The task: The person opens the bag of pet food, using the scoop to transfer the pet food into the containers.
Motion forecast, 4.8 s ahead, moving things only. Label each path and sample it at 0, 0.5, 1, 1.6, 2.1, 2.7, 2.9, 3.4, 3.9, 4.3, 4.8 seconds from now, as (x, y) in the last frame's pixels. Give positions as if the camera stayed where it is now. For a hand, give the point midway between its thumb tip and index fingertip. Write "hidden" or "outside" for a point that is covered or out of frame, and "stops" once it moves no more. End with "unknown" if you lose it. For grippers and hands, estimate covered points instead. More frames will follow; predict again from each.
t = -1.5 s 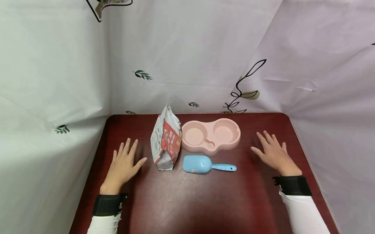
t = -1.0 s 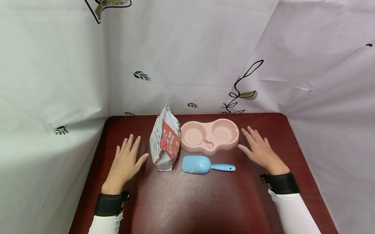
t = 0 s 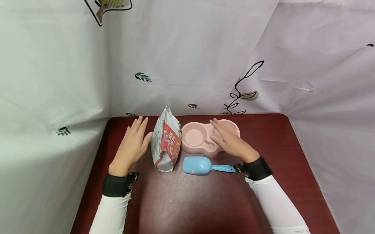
left hand: (149, 126) (159, 114) (162, 107) (164, 113) (166, 117) (170, 115) (170, 115) (170, 112) (169, 113) stops
right hand: (212, 129) (191, 124) (176, 117) (170, 123) (171, 130) (172, 117) stops

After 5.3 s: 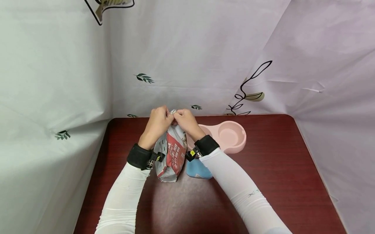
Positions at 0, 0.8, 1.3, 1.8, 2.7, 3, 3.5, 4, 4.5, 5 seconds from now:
left hand: (169, 117) (169, 114) (170, 117) (168, 122) (169, 122) (170, 125) (163, 125) (156, 125) (150, 126) (160, 129)
right hand: (177, 118) (177, 118) (172, 120) (171, 123) (172, 126) (171, 125) (180, 130) (192, 130) (199, 130) (189, 132)

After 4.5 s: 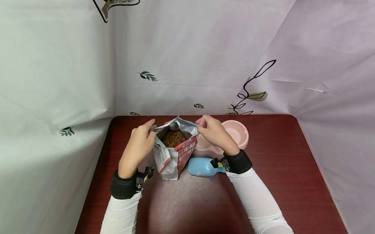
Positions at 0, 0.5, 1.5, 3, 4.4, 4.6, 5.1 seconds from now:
red and white pet food bag: (175, 147) (176, 147) (167, 132) (163, 137) stops
light blue plastic scoop: (209, 168) (209, 168) (209, 168) (209, 168) (207, 171) (206, 173) (206, 175)
left hand: (153, 124) (163, 127) (162, 116) (170, 130) stops
right hand: (202, 129) (191, 131) (179, 135) (206, 147) (224, 175) (224, 177) (223, 179)

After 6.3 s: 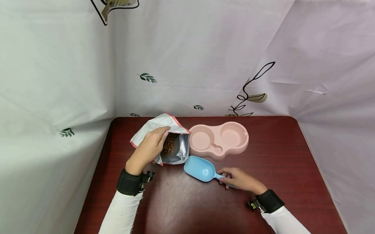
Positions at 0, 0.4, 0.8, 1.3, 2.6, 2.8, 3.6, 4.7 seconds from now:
light blue plastic scoop: (205, 171) (206, 170) (209, 170) (207, 161) (186, 149) (184, 149) (179, 148) (178, 147)
right hand: (219, 180) (220, 184) (224, 181) (224, 173) (200, 156) (196, 154) (190, 154) (185, 155)

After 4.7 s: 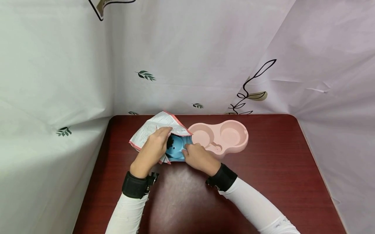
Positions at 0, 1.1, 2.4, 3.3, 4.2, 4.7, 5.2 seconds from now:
light blue plastic scoop: (177, 146) (179, 147) (220, 153) (216, 141) (217, 135) (219, 132) (217, 139)
right hand: (184, 154) (189, 157) (236, 164) (231, 145) (229, 140) (233, 140) (233, 149)

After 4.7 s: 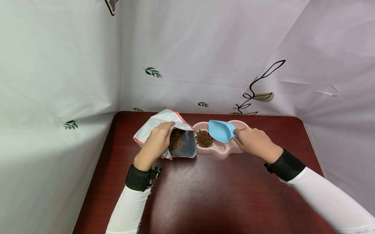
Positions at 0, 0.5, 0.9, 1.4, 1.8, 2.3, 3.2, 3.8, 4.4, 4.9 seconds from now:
light blue plastic scoop: (224, 132) (222, 139) (216, 145) (204, 149) (197, 149) (190, 146) (182, 146) stops
right hand: (238, 140) (238, 149) (234, 155) (220, 157) (214, 157) (204, 154) (192, 151) (187, 152) (186, 150) (194, 155)

